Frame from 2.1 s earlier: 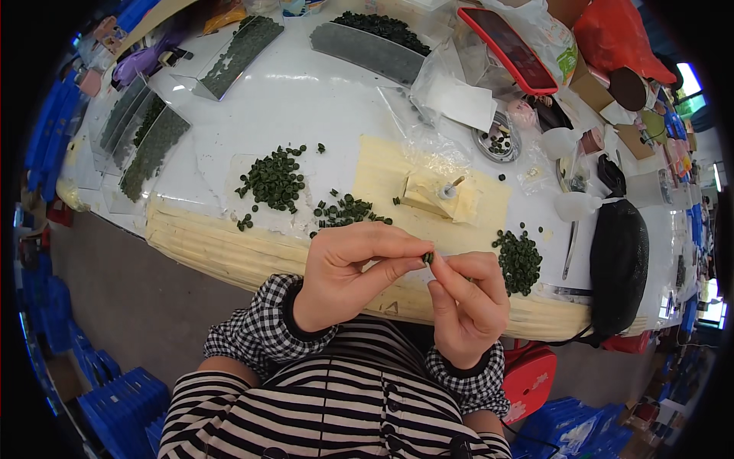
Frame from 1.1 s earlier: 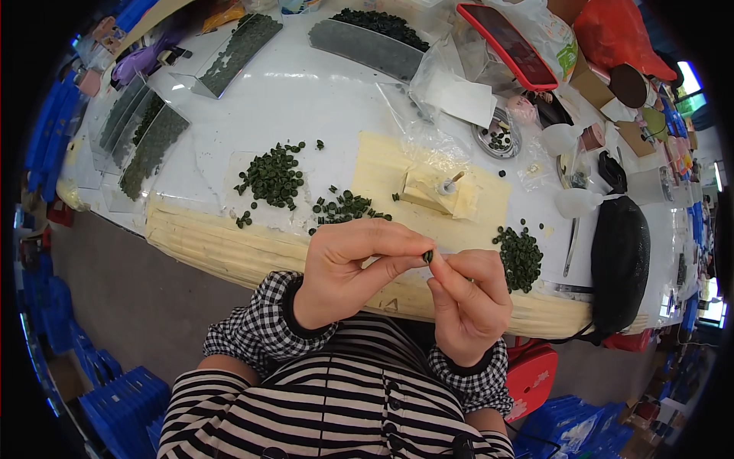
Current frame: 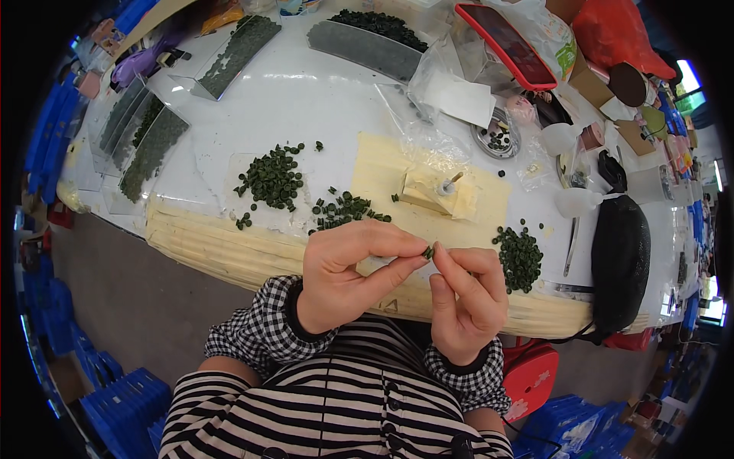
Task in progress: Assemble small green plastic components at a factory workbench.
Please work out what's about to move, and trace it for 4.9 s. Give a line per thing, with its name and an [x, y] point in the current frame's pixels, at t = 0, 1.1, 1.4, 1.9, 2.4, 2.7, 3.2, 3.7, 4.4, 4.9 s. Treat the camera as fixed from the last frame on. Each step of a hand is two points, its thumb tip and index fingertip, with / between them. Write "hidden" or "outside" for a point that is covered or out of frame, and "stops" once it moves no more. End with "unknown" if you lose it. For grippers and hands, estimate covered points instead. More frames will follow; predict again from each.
small green plastic component: [428, 252] [433, 242] [428, 243] [424, 250] [425, 251] [428, 246] [432, 241] stops

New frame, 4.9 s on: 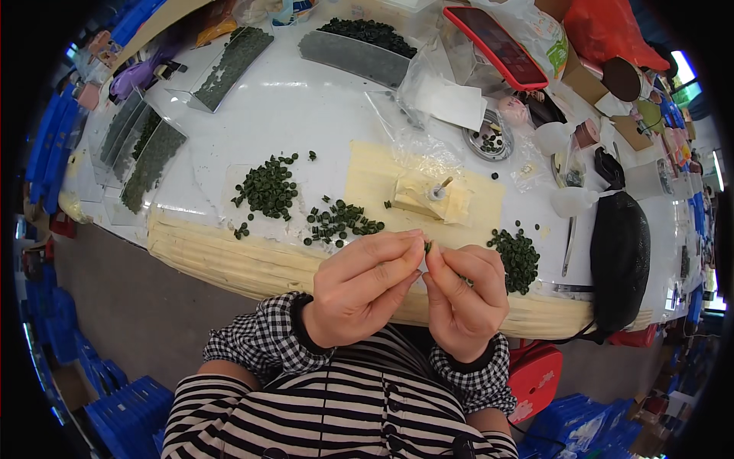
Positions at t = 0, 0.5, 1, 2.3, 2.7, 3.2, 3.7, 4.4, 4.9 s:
small green plastic component: [428, 246] [427, 250] [422, 254] [419, 261] [419, 261] [419, 261] [418, 260] [423, 256] [425, 249]
left hand: [412, 269]/[423, 245] [408, 267]/[418, 246] [405, 267]/[415, 247] [406, 271]/[410, 250] [406, 271]/[410, 249] [407, 272]/[409, 250] [406, 271]/[407, 251] [408, 269]/[416, 249] [411, 265]/[417, 248]
right hand: [423, 273]/[429, 247] [425, 275]/[431, 249] [420, 279]/[425, 254] [419, 284]/[424, 260] [419, 284]/[423, 260] [419, 285]/[423, 261] [419, 284]/[422, 260] [422, 282]/[426, 256] [424, 277]/[428, 250]

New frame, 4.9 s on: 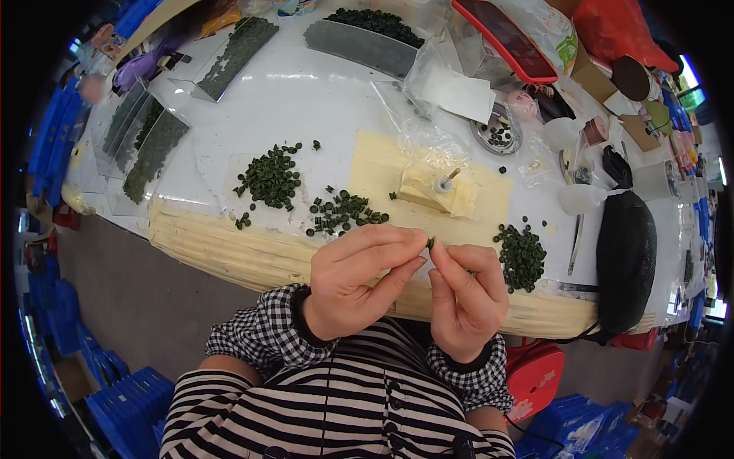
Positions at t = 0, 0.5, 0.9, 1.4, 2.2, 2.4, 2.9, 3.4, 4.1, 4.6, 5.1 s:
small green plastic component: [430, 243] [418, 256] [343, 227] hidden hidden hidden hidden hidden hidden hidden hidden
bunch of assembled green plastic caps: [345, 212] [345, 212] [345, 212] [345, 212] [345, 212] [345, 212] [345, 212] [345, 212] [376, 222] hidden hidden
left hand: [415, 260]/[422, 242] [405, 265]/[406, 246] [332, 239]/[334, 211] [371, 289]/[374, 184] [286, 206]/[291, 197] [297, 212]/[297, 205] [318, 164]/[328, 151] [364, 290]/[355, 182] [401, 230]/[401, 207] [381, 191]/[385, 183] [382, 109]/[383, 103]
right hand: [428, 272]/[433, 244] [426, 277]/[427, 253] [436, 278]/[439, 254] [431, 278]/[431, 256] [433, 276]/[433, 257] [432, 276]/[433, 257] [431, 275]/[431, 257] [427, 279]/[427, 259] [424, 284]/[425, 264] stops

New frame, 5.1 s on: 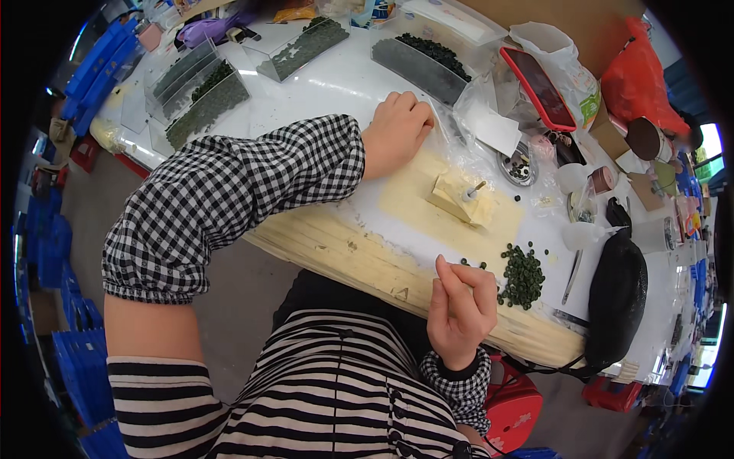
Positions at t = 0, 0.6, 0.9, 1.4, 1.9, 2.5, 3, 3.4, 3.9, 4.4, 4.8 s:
pile of small green plastic parts: [314, 161] [314, 161] [314, 161] [317, 164] [332, 173] [318, 151] [308, 151] [320, 188] [307, 137] stops
small handful of green plastic parts: hidden hidden hidden hidden hidden hidden hidden hidden [297, 122] [337, 137] hidden
left hand: [424, 128]/[426, 123] [410, 139]/[396, 104] [396, 137]/[397, 93] [319, 147]/[336, 129] [336, 194]/[348, 166] [334, 194]/[345, 173] [317, 198]/[343, 180] [320, 180]/[339, 170] [283, 118]/[291, 109] [325, 134]/[338, 129] [332, 133]/[337, 140]
right hand: [436, 280]/[442, 260] [434, 280]/[439, 260] [434, 279]/[439, 259] [431, 281]/[434, 260] [441, 287]/[445, 265] [489, 294]/[495, 270] [468, 293]/[470, 263] [477, 286]/[478, 262] [477, 284]/[478, 260] [477, 280]/[481, 262] [466, 273]/[474, 250]

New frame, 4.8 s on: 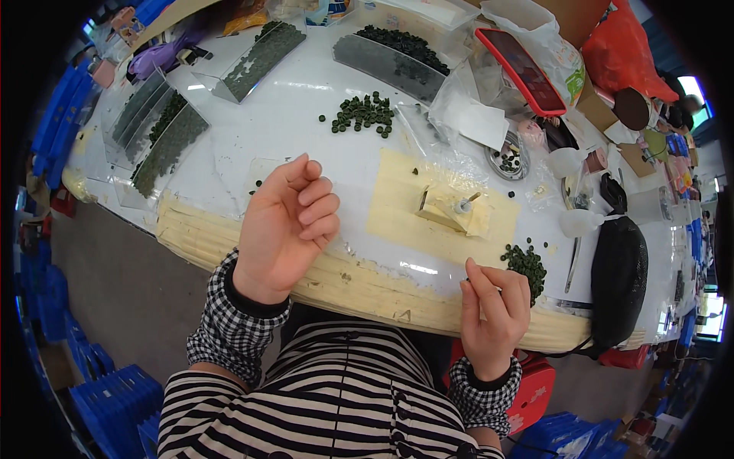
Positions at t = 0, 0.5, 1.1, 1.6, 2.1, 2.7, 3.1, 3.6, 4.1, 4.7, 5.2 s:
small handful of green plastic parts: hidden hidden hidden hidden [319, 204] [306, 223] [304, 230] [310, 229] [316, 228] [341, 226] [364, 257]
clear plastic bag with a few green parts: [430, 140] [430, 140] [430, 140] [430, 140] [430, 140] [430, 140] [445, 121] [492, 128] [530, 150] stops
left hand: [301, 162]/[308, 170] [368, 195]/[370, 187] [403, 168]/[394, 163] [400, 150]/[380, 160] [314, 176]/[342, 179] [307, 196]/[327, 194] [307, 200]/[323, 204] unknown
right hand: [466, 283]/[472, 261] [493, 292]/[500, 277] [533, 284]/[539, 267] [489, 182]/[490, 163] [500, 167]/[503, 160] [537, 133]/[525, 95] [468, 138]/[459, 125] [518, 129]/[518, 135] [561, 161]/[558, 164] [588, 216]/[590, 188] [526, 281]/[528, 265]

